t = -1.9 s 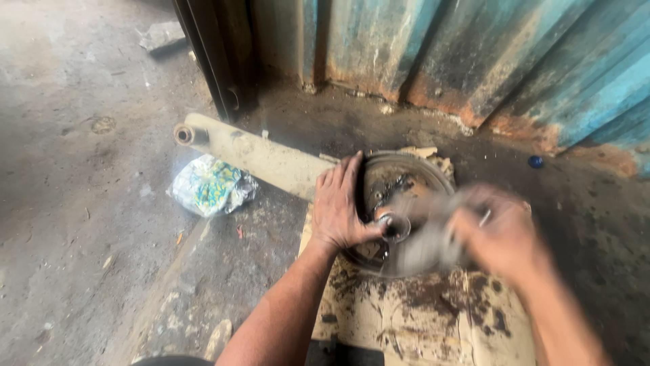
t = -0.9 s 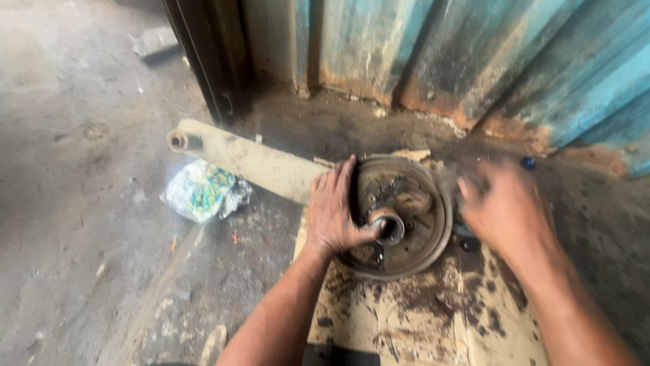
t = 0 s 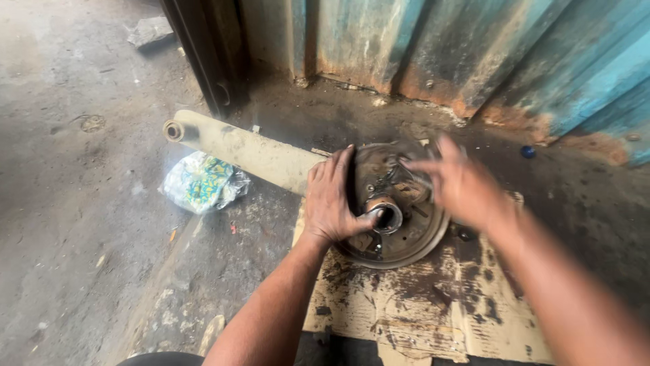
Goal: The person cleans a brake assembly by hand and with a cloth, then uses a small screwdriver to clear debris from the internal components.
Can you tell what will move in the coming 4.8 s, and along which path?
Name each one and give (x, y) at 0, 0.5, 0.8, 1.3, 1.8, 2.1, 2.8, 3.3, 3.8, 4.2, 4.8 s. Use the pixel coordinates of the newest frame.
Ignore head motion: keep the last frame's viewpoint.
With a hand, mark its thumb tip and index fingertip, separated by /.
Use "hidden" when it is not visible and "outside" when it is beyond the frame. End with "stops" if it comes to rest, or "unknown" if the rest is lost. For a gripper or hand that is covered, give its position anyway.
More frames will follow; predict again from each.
dirty grey cloth: (414, 169) (402, 162) (413, 296) (430, 196) (377, 173) (432, 204) (365, 162) (377, 164) (371, 160) (375, 167) (403, 157)
left hand: (383, 219)/(344, 146) (383, 220)/(343, 147) (382, 219)/(343, 145) (412, 198)/(469, 155) (386, 135)/(390, 134) (430, 162)/(423, 133) (358, 127)/(353, 116) (359, 189)/(379, 157) (349, 185)/(371, 155) (360, 182)/(385, 153) (377, 172)/(399, 155)
right hand: (431, 191)/(426, 173) (433, 171)/(412, 155) (425, 270)/(425, 265) (438, 175)/(423, 170) (462, 197)/(426, 149) (519, 182)/(451, 148) (397, 207)/(401, 189) (423, 186)/(435, 160) (422, 194)/(425, 159) (427, 201)/(433, 161) (430, 202)/(434, 161)

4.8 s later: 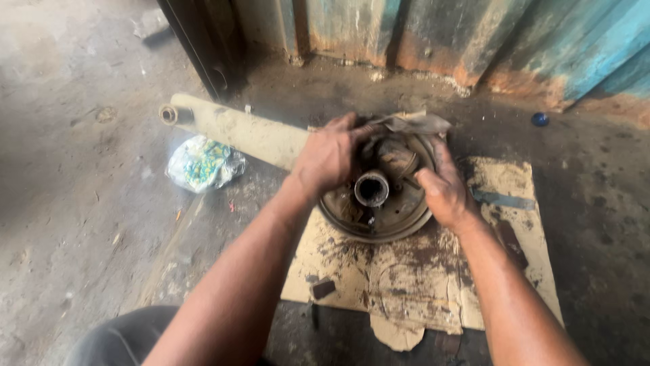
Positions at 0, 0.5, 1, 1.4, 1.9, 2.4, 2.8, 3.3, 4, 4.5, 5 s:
dirty grey cloth: (391, 130) (350, 140) (344, 154) (319, 170) (362, 169) (394, 107) (378, 139) (438, 157) (406, 127) (383, 159) (391, 166)
left hand: (365, 146)/(388, 128) (332, 153)/(348, 117) (340, 158)/(349, 119) (325, 185)/(324, 163) (346, 171)/(353, 167) (390, 119)/(396, 92) (396, 196)/(365, 109) (397, 202)/(353, 116) (387, 203)/(350, 117) (367, 202)/(353, 116) (367, 200)/(355, 114)
right hand: (422, 176)/(428, 134) (415, 163)/(430, 116) (409, 183)/(427, 127) (407, 190)/(428, 133) (406, 189)/(429, 131) (411, 113)/(419, 97) (406, 140)/(388, 122) (459, 143)/(469, 119) (441, 133)/(442, 121) (413, 173)/(406, 156) (424, 181)/(424, 142)

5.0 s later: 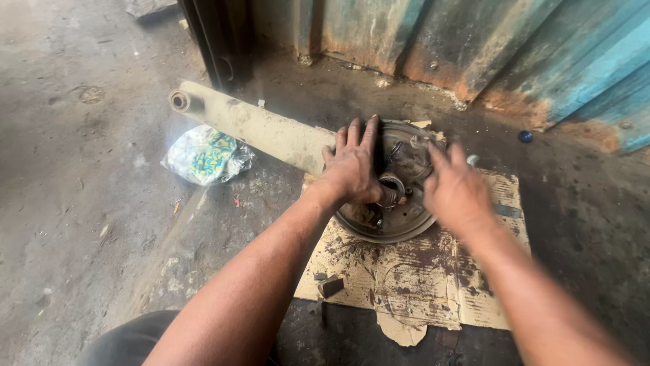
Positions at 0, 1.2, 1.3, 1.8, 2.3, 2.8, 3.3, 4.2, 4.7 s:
dirty grey cloth: (418, 161) (406, 275) stops
flat metal scraper blade: (506, 211) (473, 197) (473, 199) (426, 137) (409, 131) (406, 144) (398, 153) (400, 161) (388, 156)
left hand: (376, 193)/(370, 109) (401, 207)/(368, 109) (400, 208)/(368, 110) (403, 209)/(369, 113) (404, 210)/(368, 116) (397, 204)/(367, 112) (391, 204)/(366, 113) (387, 204)/(366, 119) (385, 184)/(363, 120)
right hand: (433, 179)/(435, 141) (482, 204)/(486, 193) (483, 206)/(491, 199) (446, 145)/(430, 140) (428, 134)/(405, 135) (423, 143)/(403, 144) (431, 128)/(429, 119) (388, 174)/(413, 152) (367, 178)/(384, 159)

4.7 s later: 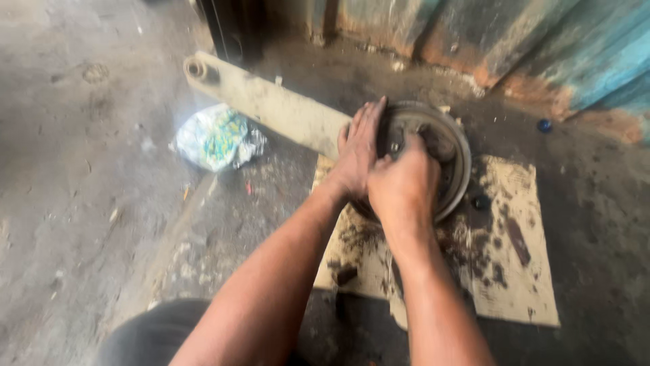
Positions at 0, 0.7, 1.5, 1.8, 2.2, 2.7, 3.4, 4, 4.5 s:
flat metal scraper blade: (409, 144) (421, 158) (517, 91) (510, 83) (511, 93) (530, 95) (535, 97) (477, 94) (492, 79)
left hand: (402, 174)/(381, 107) (407, 179)/(383, 96) (410, 199)/(382, 101) (409, 197)/(383, 102) (410, 195)/(382, 102) (407, 194)/(380, 99) (404, 193)/(379, 101) (408, 196)/(382, 103) (409, 197)/(385, 100)
right hand: (386, 167)/(404, 148) (404, 151)/(423, 122) (494, 104)/(495, 99) (490, 89)/(496, 70) (487, 90)/(483, 96) (495, 92)/(498, 87) (490, 96)/(489, 95) (460, 94)/(457, 97) (478, 78)/(477, 79)

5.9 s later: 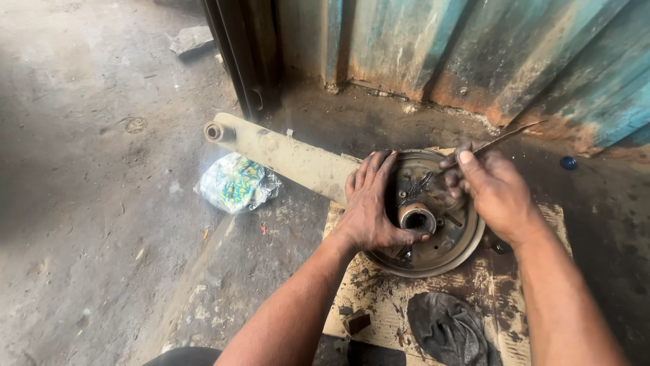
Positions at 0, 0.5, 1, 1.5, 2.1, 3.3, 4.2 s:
flat metal scraper blade: (487, 145) (480, 156) (517, 147) (508, 147) (502, 178) (439, 198) (448, 201)
right hand: (463, 149)/(451, 162) (467, 160)/(470, 158) (469, 145)/(473, 146) (463, 150)/(460, 152) (494, 182)/(507, 176) (438, 193)/(455, 163) (446, 198)/(461, 165)

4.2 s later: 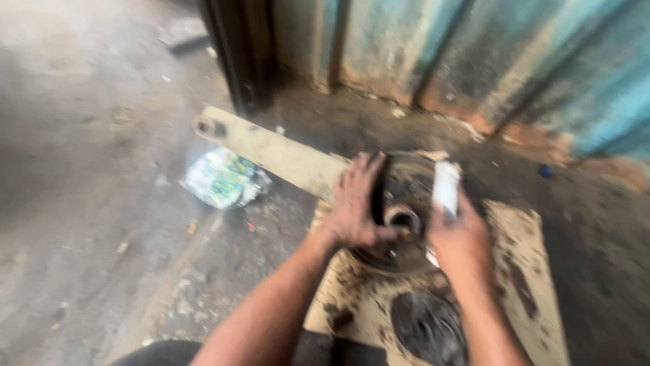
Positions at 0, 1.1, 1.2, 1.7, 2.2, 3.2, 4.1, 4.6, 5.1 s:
dirty grey cloth: (427, 326) (409, 184) (414, 187) (421, 177) (422, 182) (404, 182) (433, 201) (392, 177) (495, 175)
flat metal scraper blade: (442, 208) (554, 304) stops
small green-handled screwdriver: hidden hidden hidden hidden hidden hidden (567, 262) (567, 262) (522, 191)
left hand: (407, 241)/(382, 156) (409, 225)/(386, 157) (409, 226)/(385, 157) (410, 222)/(386, 154) (409, 224)/(385, 155) (407, 222)/(381, 152) (404, 223)/(382, 153) (393, 151)/(391, 143) (479, 176)/(463, 130)
right hand: (440, 205)/(455, 174) (410, 179)/(424, 165) (433, 201)/(440, 187) (411, 188)/(429, 174) (408, 183)/(425, 175) (408, 183)/(421, 180) (426, 187)/(442, 190) (562, 194)/(564, 197) (538, 192)/(538, 185)

